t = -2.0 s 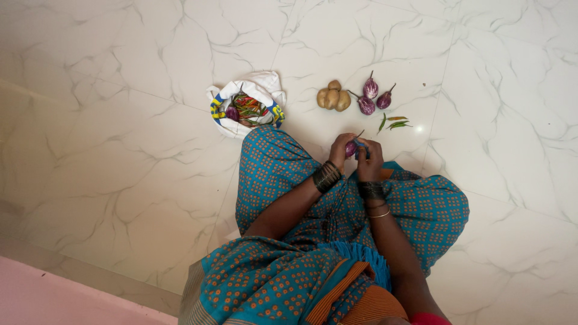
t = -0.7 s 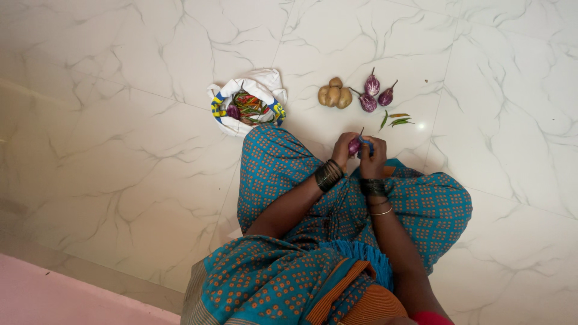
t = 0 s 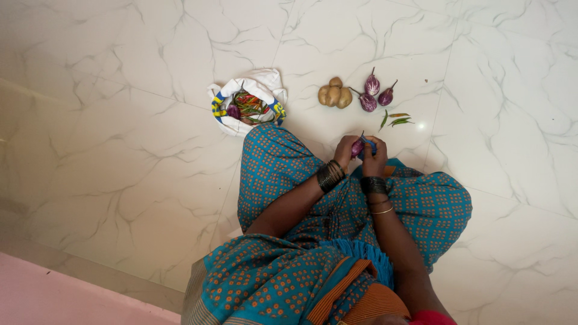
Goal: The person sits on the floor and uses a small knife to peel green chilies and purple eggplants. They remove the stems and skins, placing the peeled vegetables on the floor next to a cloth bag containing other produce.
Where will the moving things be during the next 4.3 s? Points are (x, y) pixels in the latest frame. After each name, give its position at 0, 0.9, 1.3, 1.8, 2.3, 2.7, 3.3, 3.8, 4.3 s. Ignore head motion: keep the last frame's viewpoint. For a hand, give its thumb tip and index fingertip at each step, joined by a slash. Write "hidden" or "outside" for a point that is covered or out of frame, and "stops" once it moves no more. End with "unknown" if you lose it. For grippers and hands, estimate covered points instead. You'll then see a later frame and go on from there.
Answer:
small purple eggplant: (358, 147) (345, 139) (358, 150) (355, 151) (345, 142) (344, 143) (348, 143) (352, 148) (354, 151)
small blue-handled knife: (369, 144) (347, 151) (371, 145) (366, 146) (350, 148) (350, 149) (355, 145) (366, 146) (367, 147)
left hand: (355, 135)/(359, 138) (339, 124)/(342, 129) (358, 136)/(359, 137) (354, 136)/(361, 136) (341, 132)/(349, 133) (341, 128)/(347, 136) (344, 133)/(350, 134) (349, 135)/(355, 135) (351, 137)/(356, 140)
right hand: (367, 143)/(366, 138) (350, 152)/(347, 145) (368, 145)/(368, 138) (366, 147)/(366, 138) (355, 151)/(351, 143) (355, 153)/(352, 144) (359, 151)/(357, 142) (365, 147)/(364, 138) (365, 147)/(364, 138)

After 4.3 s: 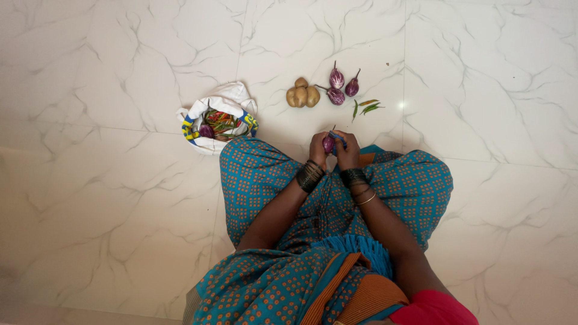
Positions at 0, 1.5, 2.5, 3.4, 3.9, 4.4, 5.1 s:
small purple eggplant: (329, 144) (314, 134) (330, 142) (321, 134) (315, 135) (328, 142) (319, 138)
small blue-handled knife: (339, 138) (318, 144) (342, 135) (323, 144) (324, 145) (337, 136) (330, 140)
left hand: (323, 131)/(328, 133) (305, 128)/(312, 125) (324, 131)/(333, 133) (313, 127)/(321, 128) (309, 124)/(317, 133) (322, 132)/(326, 130) (312, 129)/(320, 128)
right hand: (337, 138)/(334, 130) (324, 146)/(319, 138) (340, 137)/(340, 129) (324, 143)/(320, 136) (324, 145)/(321, 137) (337, 136)/(334, 130) (330, 140)/(327, 133)

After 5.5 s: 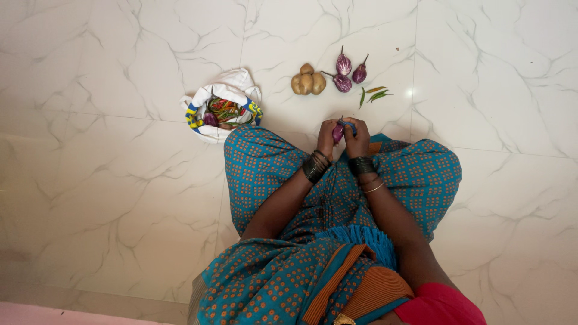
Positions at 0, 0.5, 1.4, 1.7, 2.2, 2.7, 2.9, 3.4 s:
small purple eggplant: (338, 133) (333, 129) (330, 128) (329, 129) (320, 124) (326, 123) (326, 120) (320, 122)
small blue-handled knife: (350, 126) (344, 125) (343, 125) (339, 128) (332, 132) (336, 130) (327, 132) hidden
left hand: (333, 121)/(338, 121) (328, 118)/(333, 118) (323, 117)/(330, 116) (323, 117)/(332, 118) (311, 115)/(316, 115) (317, 114)/(321, 114) (316, 114)/(325, 114) (310, 115)/(320, 115)
right hand: (347, 125)/(345, 119) (344, 126)/(342, 119) (340, 126)/(339, 120) (337, 128)/(336, 121) (331, 132)/(328, 125) (334, 130)/(332, 123) (331, 131)/(329, 125) (326, 135)/(323, 129)

